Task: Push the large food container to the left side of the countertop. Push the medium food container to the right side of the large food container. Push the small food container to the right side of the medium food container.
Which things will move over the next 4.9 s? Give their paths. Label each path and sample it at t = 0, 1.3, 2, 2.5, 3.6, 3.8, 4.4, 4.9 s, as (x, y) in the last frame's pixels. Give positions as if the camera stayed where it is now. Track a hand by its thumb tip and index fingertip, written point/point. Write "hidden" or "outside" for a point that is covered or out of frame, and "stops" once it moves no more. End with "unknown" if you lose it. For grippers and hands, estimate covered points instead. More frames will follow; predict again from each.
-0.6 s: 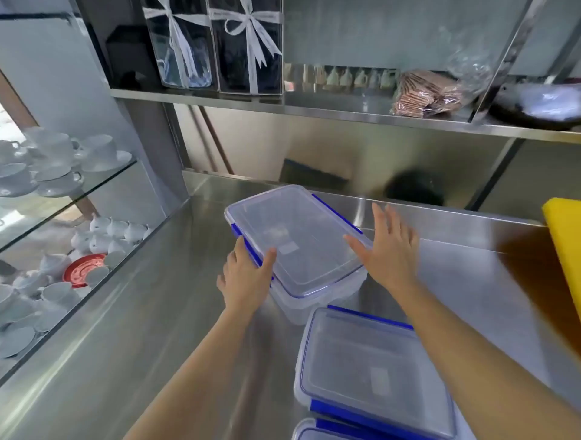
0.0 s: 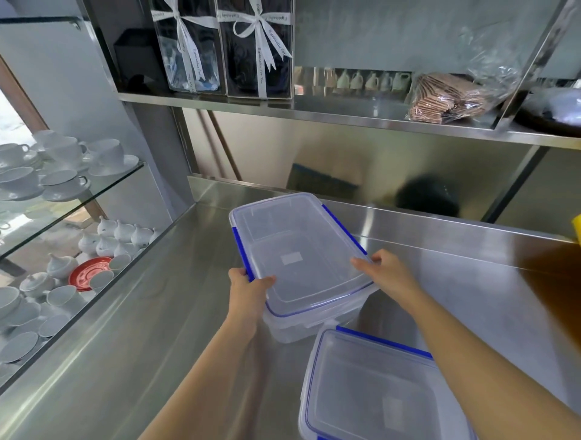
large clear food container with blue clips: (301, 260) (235, 241) (228, 238) stops
medium plain clear food container with blue clips: (386, 390) (386, 390) (387, 391) (361, 330) (329, 247) stops
left hand: (273, 276)/(255, 270) (176, 247)/(166, 246) (345, 371)/(312, 333) (320, 322)/(283, 298) (338, 279)/(308, 239) (334, 287)/(312, 248) outside (342, 437)/(322, 394)
right hand: (350, 259)/(364, 265) (242, 257)/(268, 252) (369, 373)/(364, 347) (368, 304)/(387, 303) (338, 281)/(359, 251) (340, 290)/(364, 261) outside outside

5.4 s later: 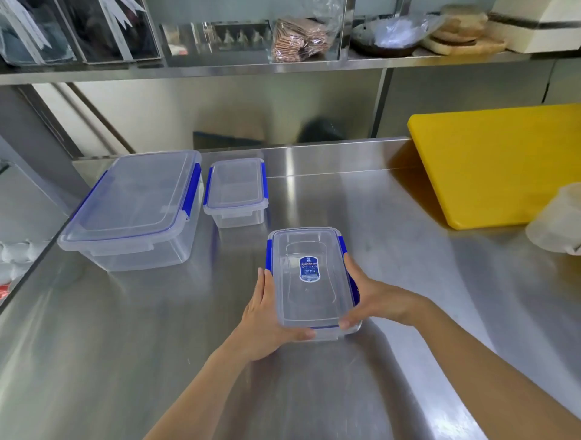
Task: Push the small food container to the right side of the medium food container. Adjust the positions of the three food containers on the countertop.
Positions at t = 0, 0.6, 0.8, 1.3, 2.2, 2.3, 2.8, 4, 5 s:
large clear food container with blue clips: (136, 204) (136, 204) (136, 204) (136, 204) (136, 204) (136, 204) (136, 204) (136, 204) (192, 203)
medium plain clear food container with blue clips: (236, 189) (236, 189) (236, 189) (236, 189) (236, 189) (236, 189) (249, 187) (299, 185) (299, 185)
small clear food container with blue label: (311, 280) (308, 197) (306, 183) (313, 185) (388, 178) stops
left hand: (321, 332)/(275, 260) (307, 222)/(292, 211) (309, 209)/(286, 181) (303, 193)/(290, 187) (300, 168)/(290, 163) (256, 173)/(241, 168) (250, 190)/(229, 186) (161, 161)/(149, 160) (157, 196)/(137, 196)
right hand: (333, 333)/(334, 252) (327, 217)/(330, 201) (322, 203)/(325, 189) (332, 188)/(338, 182) (362, 163)/(371, 155) (321, 165)/(325, 161) (269, 187)/(270, 181) (240, 171)/(248, 170) (222, 195)/(226, 189)

